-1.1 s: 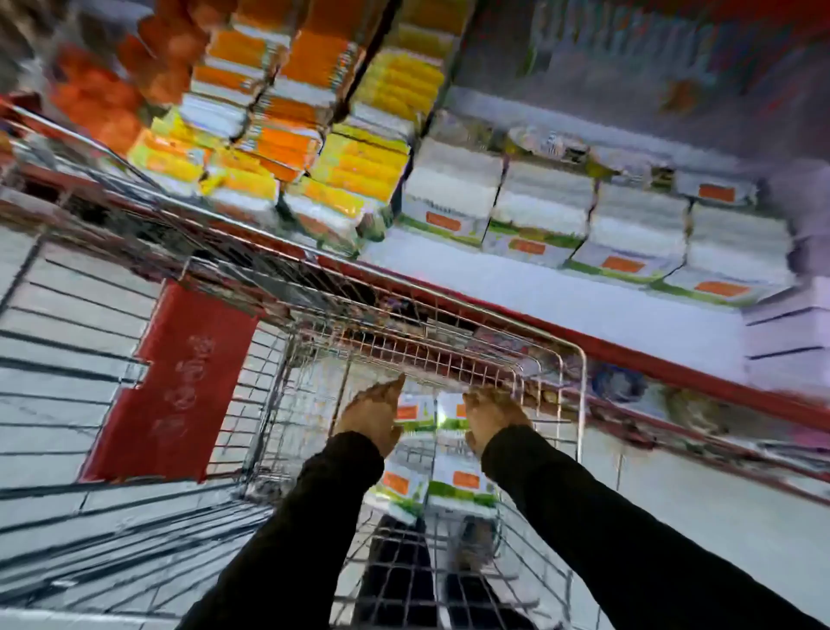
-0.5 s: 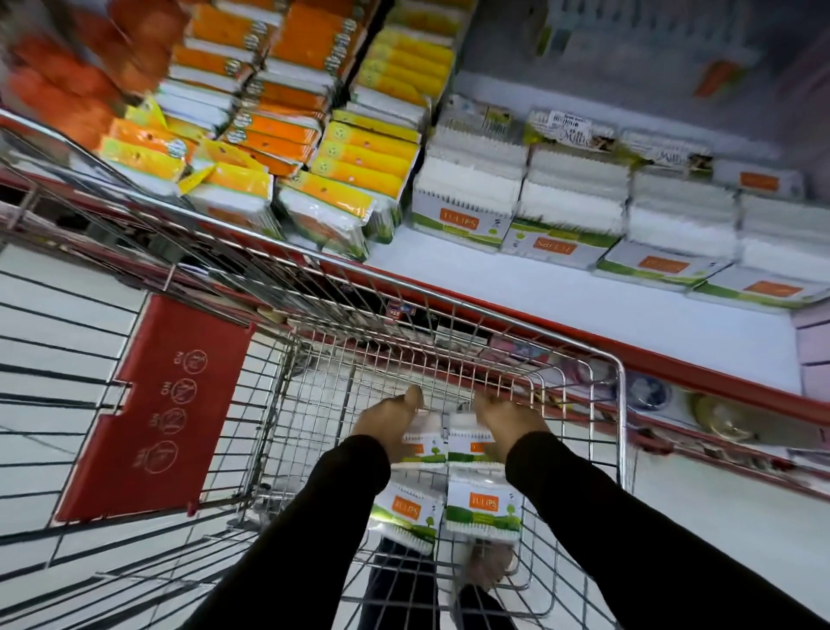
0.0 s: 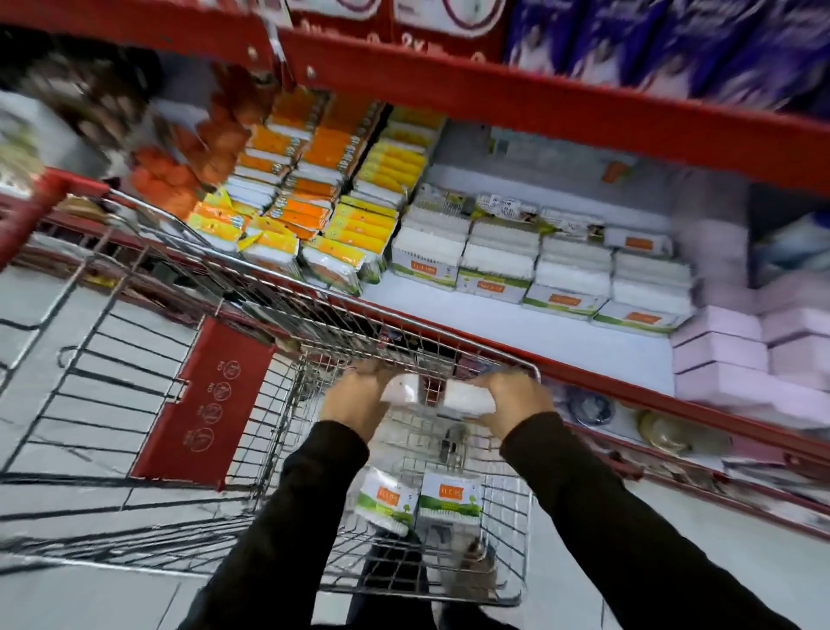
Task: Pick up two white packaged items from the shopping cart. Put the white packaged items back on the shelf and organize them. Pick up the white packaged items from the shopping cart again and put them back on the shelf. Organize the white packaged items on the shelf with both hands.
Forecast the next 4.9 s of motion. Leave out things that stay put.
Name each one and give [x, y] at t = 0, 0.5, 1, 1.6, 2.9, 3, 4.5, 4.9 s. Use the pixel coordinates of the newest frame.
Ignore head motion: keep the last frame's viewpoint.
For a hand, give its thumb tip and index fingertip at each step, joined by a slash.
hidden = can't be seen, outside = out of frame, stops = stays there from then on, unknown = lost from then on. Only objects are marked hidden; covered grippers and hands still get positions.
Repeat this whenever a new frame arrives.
white and green cotton swab pack: [402, 390] [437, 283] [431, 294] [411, 290] stops
white and green cotton swab pack: [467, 397] [495, 306] [471, 303] [485, 306] stops
white and green cotton swab pack: [386, 500] [386, 500] [386, 500] [386, 500] [419, 419] [463, 399] [574, 327] [574, 312]
white and green cotton swab pack: [450, 496] [450, 496] [450, 496] [450, 496] [503, 402] [558, 384] [647, 348] [642, 333]
left hand: [383, 398]/[402, 367] [405, 280]/[437, 255] [417, 299]/[435, 254] [397, 488]/[405, 437] [409, 430]/[409, 390] [452, 409]/[454, 361] [568, 316]/[545, 323] [553, 283]/[544, 313]
right hand: [486, 412]/[470, 389] [522, 318]/[506, 281] [505, 312]/[485, 276] [466, 484]/[462, 432] [511, 425]/[504, 382] [569, 409]/[559, 361] [712, 354]/[649, 362] [683, 333]/[661, 336]

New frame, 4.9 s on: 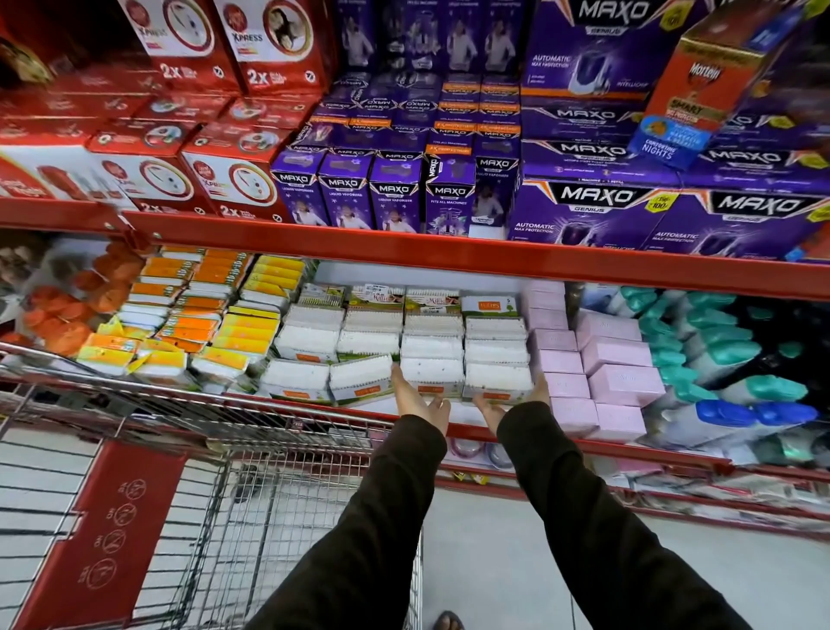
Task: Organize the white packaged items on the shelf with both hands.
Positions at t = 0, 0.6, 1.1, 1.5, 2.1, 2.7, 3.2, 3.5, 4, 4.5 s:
white and green cotton swab pack: [294, 381] [294, 381] [294, 381] [294, 381] [301, 372] [318, 371] [305, 370] stops
white and green cotton swab pack: [362, 378] [364, 375] [363, 369] [355, 370] [331, 357] stops
left hand: [399, 359]/[411, 381] [337, 370]/[355, 381] [324, 340]/[352, 355] [313, 368]/[342, 391] [257, 345]/[284, 360] [273, 342]/[304, 364] [350, 347]/[319, 313] [361, 353]/[351, 319] [410, 353]/[399, 317] [421, 358]/[409, 320]
right hand: [522, 378]/[516, 381] [501, 367]/[461, 396] [486, 357]/[443, 390] [468, 359]/[426, 392] [421, 352]/[386, 390] [418, 356]/[382, 387] [381, 358]/[406, 317] [381, 354]/[399, 325] [457, 349]/[478, 320] [467, 353]/[490, 324]

